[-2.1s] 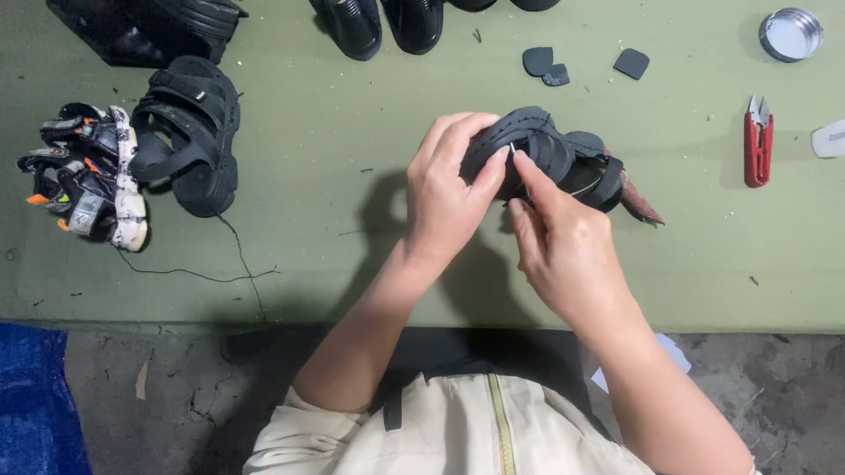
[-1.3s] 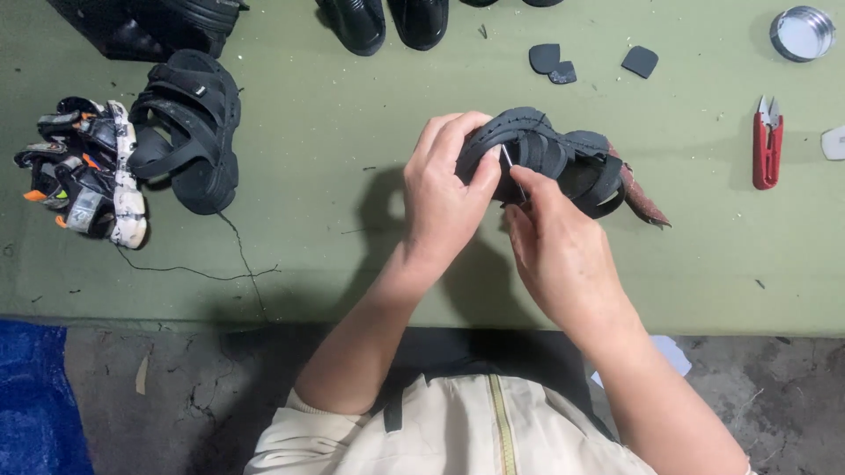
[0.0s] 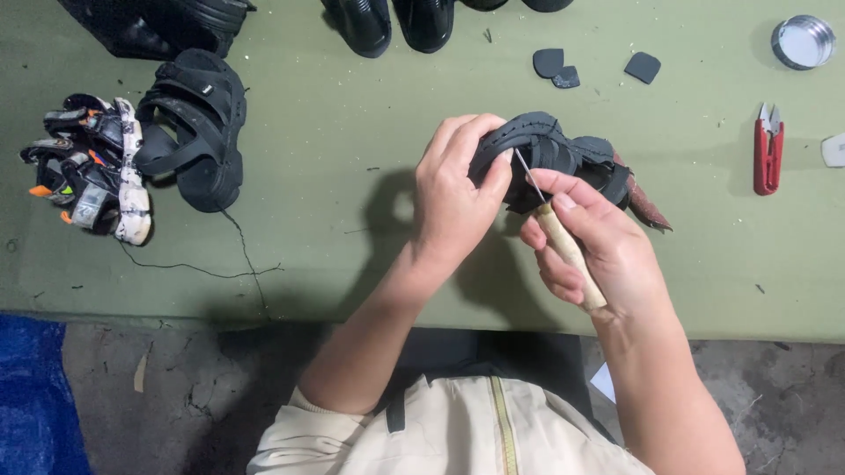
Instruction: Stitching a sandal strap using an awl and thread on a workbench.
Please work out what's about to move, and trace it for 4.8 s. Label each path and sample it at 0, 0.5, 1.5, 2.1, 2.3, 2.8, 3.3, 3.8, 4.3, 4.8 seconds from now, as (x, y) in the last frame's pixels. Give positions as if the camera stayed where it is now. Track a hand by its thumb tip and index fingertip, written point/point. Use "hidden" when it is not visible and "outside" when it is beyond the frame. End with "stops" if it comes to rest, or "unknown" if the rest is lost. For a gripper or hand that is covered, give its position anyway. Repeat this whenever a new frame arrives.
black strapped sandal: (548, 161) (545, 156) (514, 154) (503, 159) (505, 172) (511, 163) (520, 156) (526, 152) (526, 157) (526, 161)
wooden-handled awl: (551, 224) (541, 218) (533, 200) (557, 138) (547, 129) (546, 141) (570, 149) (524, 209) (499, 211) (492, 208)
left hand: (503, 150)/(500, 121) (497, 143)/(495, 114) (456, 144)/(455, 117) (461, 153)/(464, 123) (475, 159)/(482, 127) (488, 156)/(487, 123) (469, 145)/(465, 120) (461, 143)/(465, 121) (463, 140)/(456, 121) (465, 146)/(457, 122)
right hand: (563, 203)/(534, 177) (551, 211)/(528, 178) (525, 214)/(522, 168) (524, 164)/(554, 97) (511, 159)/(542, 73) (536, 149)/(551, 97) (550, 177)/(567, 100) (510, 214)/(512, 168) (493, 220)/(492, 174) (485, 217)/(484, 172)

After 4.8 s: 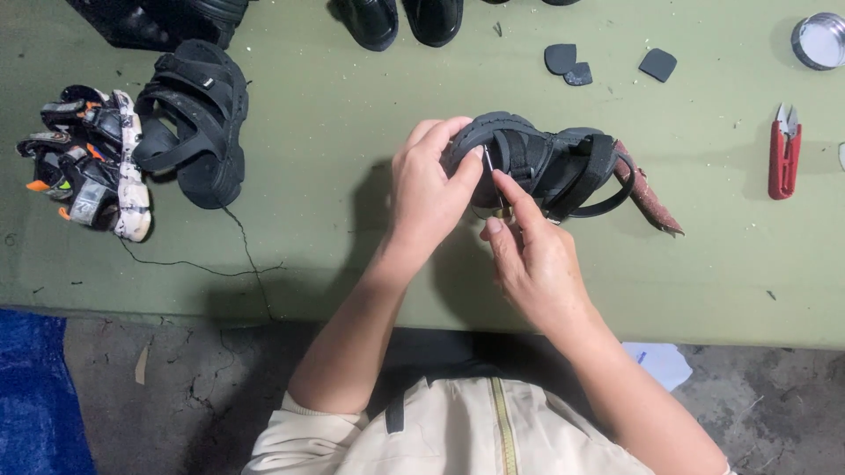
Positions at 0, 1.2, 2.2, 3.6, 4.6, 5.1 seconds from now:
wooden-handled awl: (503, 214) (499, 201) (495, 200) (500, 214) (515, 229) (516, 229)
right hand: (495, 223)/(495, 176) (502, 228)/(497, 176) (497, 229)/(492, 176) (497, 226)/(491, 173) (527, 214)/(506, 182) (527, 217)/(506, 182)

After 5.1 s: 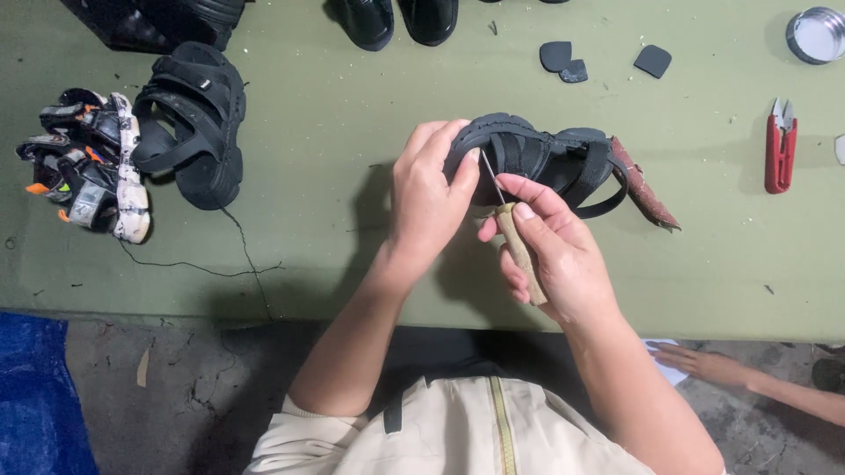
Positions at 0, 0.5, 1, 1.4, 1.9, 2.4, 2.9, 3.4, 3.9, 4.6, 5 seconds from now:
black strapped sandal: (535, 161) (544, 160) (560, 168) (556, 168) (559, 169) (561, 135) (538, 145) (526, 140) (520, 135) (515, 125) (509, 123)
wooden-handled awl: (511, 227) (518, 222) (535, 220) (533, 219) (521, 200) (535, 207) (512, 205) (512, 208) (495, 196) (497, 170) (494, 179)
left hand: (472, 151)/(465, 122) (483, 154)/(479, 117) (496, 166)/(500, 131) (492, 163)/(497, 129) (504, 156)/(504, 120) (512, 141)/(518, 108) (480, 145)/(483, 111) (459, 139)/(458, 109) (460, 136)/(453, 101) (457, 122)/(451, 85) (454, 114)/(445, 83)
right hand: (522, 214)/(500, 180) (526, 212)/(507, 178) (540, 222)/(528, 181) (545, 214)/(525, 177) (526, 221)/(522, 174) (542, 205)/(535, 160) (523, 201)/(508, 160) (518, 220)/(506, 178) (501, 199)/(487, 159) (503, 172)/(489, 135) (499, 181)/(483, 149)

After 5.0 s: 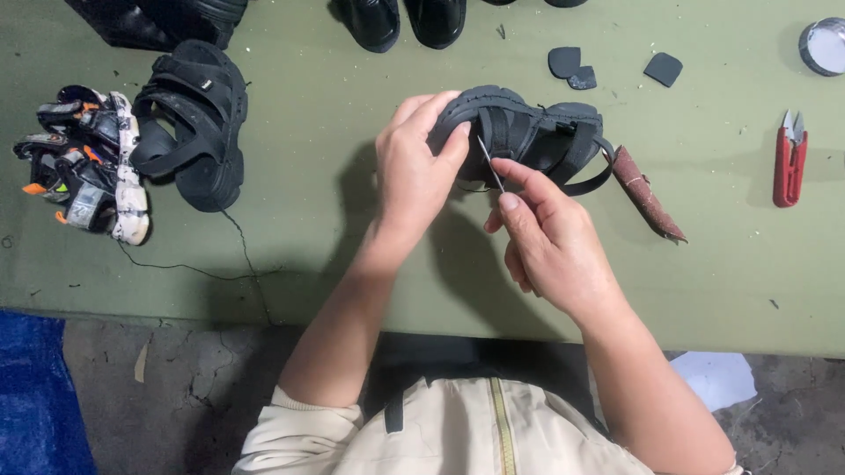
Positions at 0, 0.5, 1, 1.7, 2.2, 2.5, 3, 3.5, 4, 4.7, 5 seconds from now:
black strapped sandal: (520, 136) (523, 136) (528, 141) (540, 144) (546, 146) (544, 144) (545, 144) (530, 140) (529, 146) (527, 128) (529, 121)
wooden-handled awl: (504, 195) (501, 187) (506, 189) (509, 189) (507, 178) (517, 189) (517, 192) (519, 206) (501, 200) (501, 181) (502, 169)
left hand: (464, 125)/(455, 93) (470, 128)/(460, 94) (478, 131)/(467, 102) (486, 140)/(476, 110) (491, 143)/(480, 110) (488, 140)/(478, 104) (492, 132)/(483, 98) (460, 124)/(453, 97) (465, 132)/(462, 88) (458, 121)/(461, 59) (464, 111)/(469, 51)
right hand: (511, 198)/(494, 163) (507, 188)/(491, 153) (511, 192)/(499, 155) (510, 195)/(502, 156) (507, 203)/(506, 157) (526, 190)/(511, 149) (518, 198)/(512, 151) (517, 216)/(509, 170) (501, 203)/(491, 167) (504, 186)/(494, 148) (502, 171)/(493, 133)

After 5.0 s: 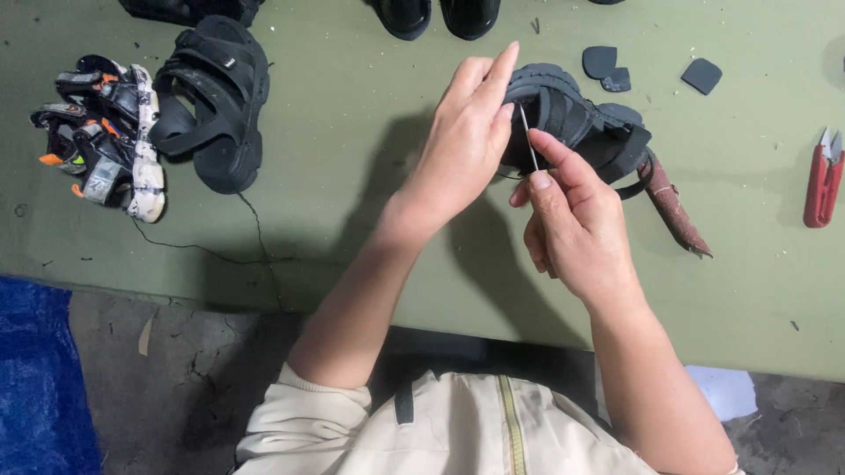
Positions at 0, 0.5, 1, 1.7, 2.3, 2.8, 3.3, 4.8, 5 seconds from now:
wooden-handled awl: (537, 173) (543, 177) (554, 182) (555, 180) (557, 179) (561, 182) (557, 182) (551, 183) (551, 184)
left hand: (500, 109)/(512, 47) (511, 109)/(523, 53) (524, 107)/(530, 70) (523, 110)/(530, 73) (523, 108)/(529, 72) (523, 109)/(529, 74) (524, 112)/(533, 76) (520, 112)/(527, 79) (520, 113)/(528, 82)
right hand: (540, 176)/(530, 135) (547, 180)/(537, 141) (558, 187)/(548, 141) (560, 185)/(549, 140) (560, 182)/(550, 141) (564, 185)/(556, 143) (562, 188)/(551, 143) (552, 191)/(546, 145) (548, 194)/(545, 147)

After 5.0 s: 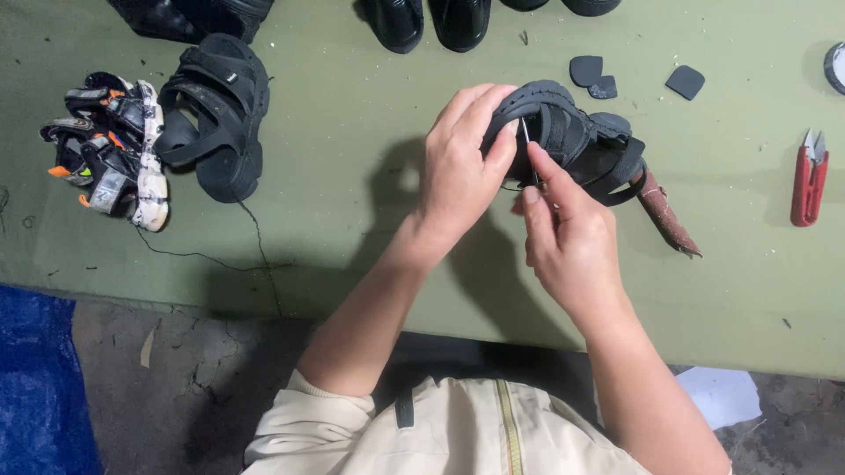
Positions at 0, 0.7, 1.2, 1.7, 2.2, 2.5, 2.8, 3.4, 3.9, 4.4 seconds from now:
black strapped sandal: (561, 137) (571, 136) (578, 136) (585, 140) (572, 137) (572, 141) (573, 145) (574, 142) (569, 142) (566, 145)
wooden-handled awl: (536, 185) (544, 185) (539, 178) (543, 175) (555, 201) (553, 190) (560, 194) (576, 188) (591, 184) (613, 178)
left hand: (505, 119)/(511, 89) (509, 125)/(517, 96) (512, 121)/(518, 92) (515, 120)/(524, 88) (509, 128)/(512, 96) (513, 129)/(515, 97) (519, 130)/(521, 100) (522, 131)/(527, 100) (523, 120)/(527, 91) (528, 122)/(533, 89)
right hand: (534, 194)/(530, 150) (547, 185)/(536, 144) (539, 182)/(534, 139) (534, 186)/(543, 139) (564, 179)/(541, 144) (549, 197)/(547, 151) (554, 206)/(553, 161) (569, 211)/(571, 159) (579, 202)/(574, 159) (602, 204)/(596, 163)

